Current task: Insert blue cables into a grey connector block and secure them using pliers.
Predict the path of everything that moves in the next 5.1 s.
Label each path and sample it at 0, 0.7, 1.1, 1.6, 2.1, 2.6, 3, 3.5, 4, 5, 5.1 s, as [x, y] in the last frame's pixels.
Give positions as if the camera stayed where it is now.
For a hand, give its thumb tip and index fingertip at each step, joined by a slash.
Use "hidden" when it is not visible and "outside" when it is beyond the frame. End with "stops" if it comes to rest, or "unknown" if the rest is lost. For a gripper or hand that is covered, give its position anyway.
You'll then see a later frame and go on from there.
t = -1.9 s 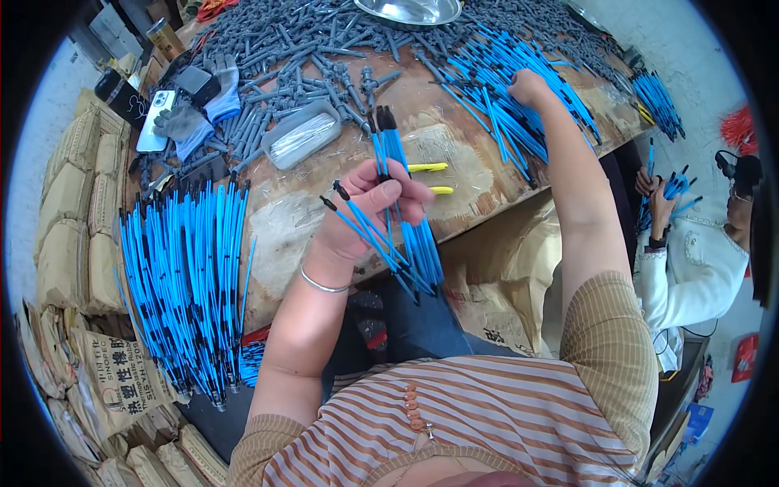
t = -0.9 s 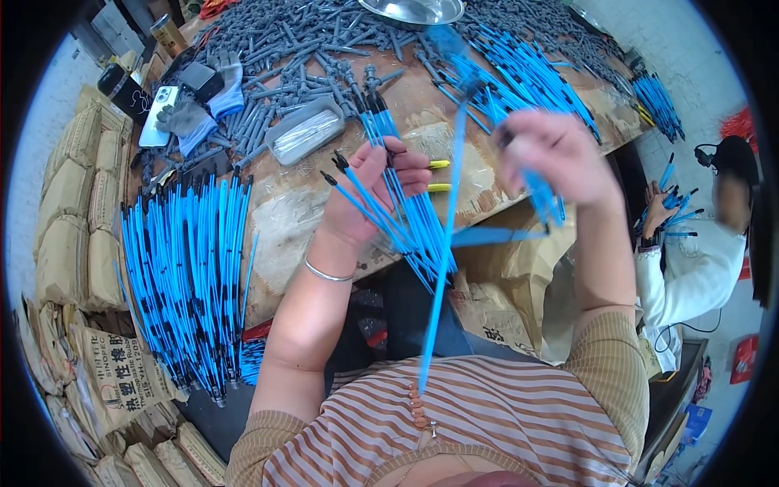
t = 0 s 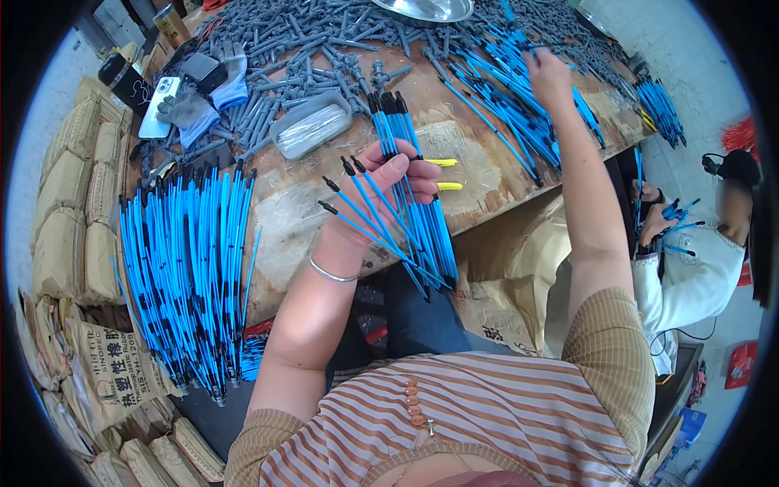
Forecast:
bundle of blue ribs with black tips: [408, 189] [406, 191] [408, 196] [417, 198] [410, 199] [406, 197] [404, 199] [426, 216] [364, 296] [332, 308] [336, 323]
blue hinged rib with black joints: [528, 51] [541, 121] [419, 197] hidden hidden hidden hidden hidden hidden hidden hidden
blue hinged rib with black joints: hidden hidden hidden hidden [482, 99] [473, 139] [485, 175] [454, 214] [396, 300] hidden hidden
left hand: [402, 163]/[411, 150] [396, 151]/[405, 138] [392, 183]/[399, 163] [419, 193]/[428, 177] [405, 174]/[415, 161] [393, 162]/[405, 152] [392, 158]/[403, 146] [406, 197]/[416, 169] [384, 298]/[382, 271] [337, 314]/[336, 292] [339, 321]/[339, 298]
right hand: [522, 59]/[530, 66] [549, 82]/[539, 74] [496, 212]/[482, 195] [497, 76]/[502, 79] [499, 109]/[507, 108] [468, 128]/[472, 127] [496, 174]/[493, 162] [456, 222]/[460, 219] [412, 324]/[404, 308] [358, 199]/[355, 188] [352, 203]/[349, 196]

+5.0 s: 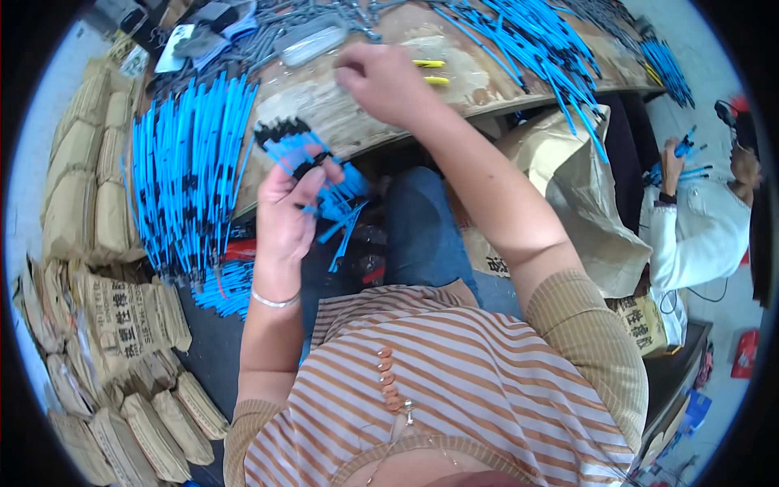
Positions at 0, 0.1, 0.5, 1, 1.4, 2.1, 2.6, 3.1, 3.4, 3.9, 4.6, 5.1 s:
bundle of blue ribs with black tips: [314, 170] [316, 186] [309, 176] [308, 177] [309, 172] [306, 170] [306, 167] [317, 171] [321, 165] [307, 168] [290, 162] [303, 173]
blue hinged rib with black joints: hidden hidden hidden hidden hidden hidden [573, 102] [568, 105] [557, 78] [477, 2] [419, 54] [480, 35]
left hand: [319, 177]/[318, 154] [319, 184]/[321, 160] [312, 171]/[314, 153] [320, 174]/[323, 160] [315, 171]/[316, 155] [309, 172]/[312, 154] [297, 173]/[300, 157] [303, 174]/[309, 157] [310, 168]/[315, 151] [307, 166]/[311, 149] [269, 146]/[273, 125] [305, 177]/[310, 159]
right hand: [342, 73]/[342, 69] [337, 75]/[336, 74] [313, 76]/[307, 79] [325, 49]/[316, 38] [496, 14]/[499, 16] [481, 5]/[484, 3] [627, 93]/[630, 95] [587, 139]/[592, 140] [576, 124]/[581, 128] [513, 35]/[518, 42] [505, 107]/[494, 107] outside

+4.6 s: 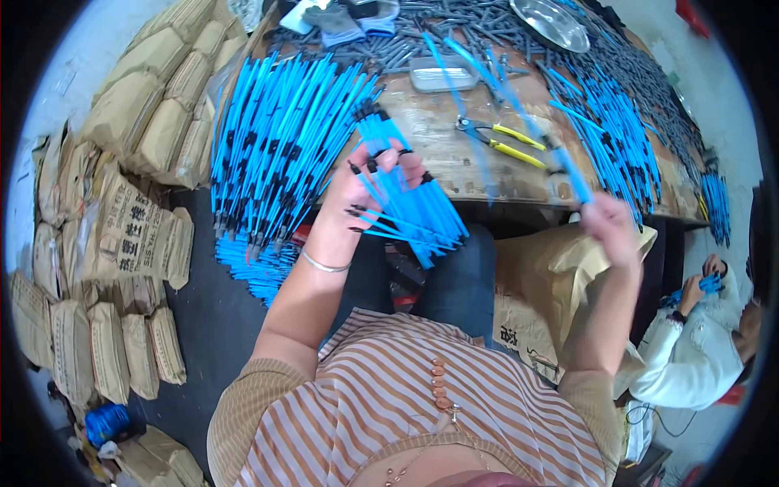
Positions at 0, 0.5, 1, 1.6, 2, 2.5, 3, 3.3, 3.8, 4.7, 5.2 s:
bundle of blue ribs with black tips: [402, 183] [412, 199] [408, 191] [424, 186] [417, 227] [396, 197] [401, 194] [418, 190] [418, 192] stops
blue hinged rib with black joints: [542, 140] [592, 146] [522, 149] [458, 202] [454, 232] hidden hidden hidden hidden hidden hidden
left hand: [391, 159]/[399, 141] [412, 203]/[424, 190] [409, 190]/[419, 176] [432, 193]/[435, 172] [435, 253]/[438, 224] [393, 183]/[392, 166] [423, 211]/[426, 198] [433, 197]/[437, 180] [430, 199]/[435, 183] [422, 184]/[425, 179] [422, 192]/[426, 180]
right hand: [585, 213]/[577, 209] [626, 102]/[619, 90] [521, 145]/[535, 160] [462, 219]/[469, 230] [439, 259]/[437, 266] [427, 298]/[428, 286] [478, 224]/[473, 215] [446, 176]/[445, 169] [434, 168]/[432, 168] [450, 61]/[451, 62] [353, 299]/[347, 306]

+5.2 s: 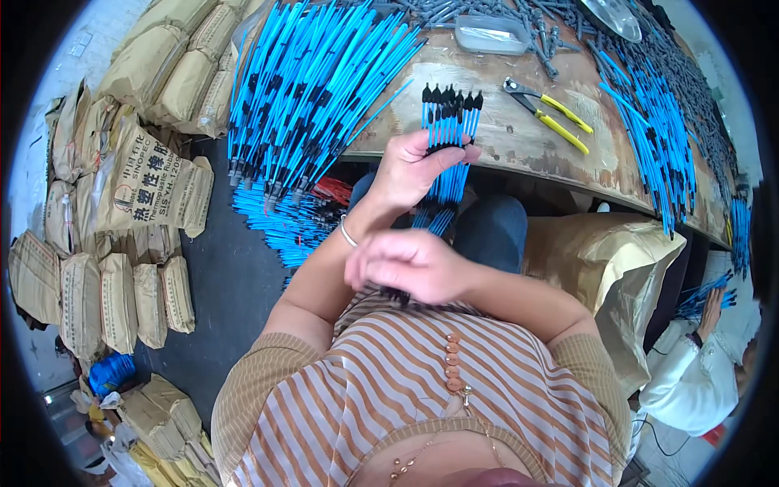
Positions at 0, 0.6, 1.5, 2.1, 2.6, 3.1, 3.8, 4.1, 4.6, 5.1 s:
thin metal wire: hidden [491, 113] [486, 106] [475, 102] [473, 101] [463, 106] [457, 103] [462, 102] [464, 114] [464, 108]
left hand: [458, 154]/[465, 141] [458, 145]/[464, 132] [461, 153]/[468, 136] [460, 156]/[467, 136] [460, 158]/[468, 139] [457, 158]/[466, 139] [456, 164]/[469, 146] [455, 169]/[470, 151] [454, 171]/[468, 150] [452, 175]/[469, 156]
right hand: [374, 263]/[367, 270] [512, 137]/[493, 113] [509, 130]/[502, 112] [506, 121]/[503, 109] [499, 110]/[492, 101] [503, 104]/[489, 94] [496, 109]/[486, 98] [498, 111]/[487, 99] stops

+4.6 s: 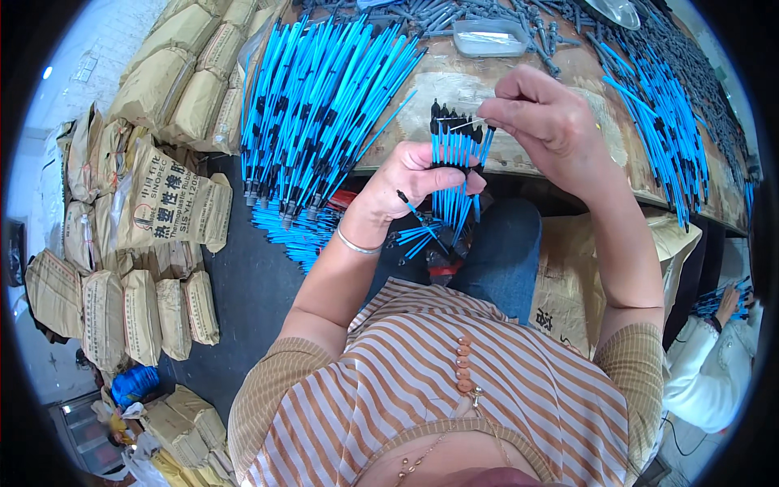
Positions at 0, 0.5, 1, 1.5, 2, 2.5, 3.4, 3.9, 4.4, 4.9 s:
thin metal wire: [465, 124] [465, 118] [466, 118] [456, 127] [454, 144] [459, 152] stops
thin metal wire: hidden hidden hidden hidden hidden [518, 132] [512, 132] [506, 127] [495, 125] [485, 125]
right hand: [498, 117]/[485, 111] [497, 123]/[487, 113] [509, 116]/[497, 104] [506, 119]/[496, 110] [539, 124]/[531, 102] [547, 151]/[529, 133] [549, 155]/[529, 135] [549, 145]/[528, 124] [530, 146]/[510, 126] [511, 137]/[494, 121]

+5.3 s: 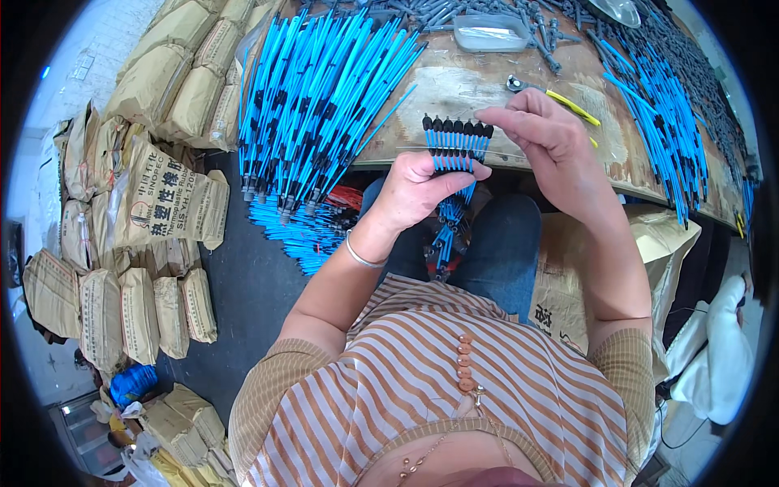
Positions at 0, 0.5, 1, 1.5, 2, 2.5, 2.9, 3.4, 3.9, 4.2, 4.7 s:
bundle of blue ribs with black tips: [456, 167] [454, 170] [454, 170] [458, 171] [458, 173] [459, 176] [457, 173] [446, 126] [453, 223] [455, 219] [465, 217]
thin metal wire: [460, 151] [457, 154] [455, 158] [458, 160] [460, 167] [459, 168] [461, 165] [457, 233] [447, 323] [441, 322] [450, 314]
thin metal wire: [480, 123] [486, 129] [481, 129] [475, 131] [475, 132] [469, 137] [463, 131] [438, 49] [452, 293] [467, 292] [482, 277]
right hand: [513, 132]/[484, 119] [507, 133]/[489, 118] [500, 140]/[487, 125] [497, 146]/[480, 126] [491, 146]/[473, 125] [483, 157]/[468, 135] [507, 128]/[500, 105] [566, 97]/[558, 69] [525, 30]/[526, 31] [487, 22]/[495, 25] [537, 127]/[532, 120]

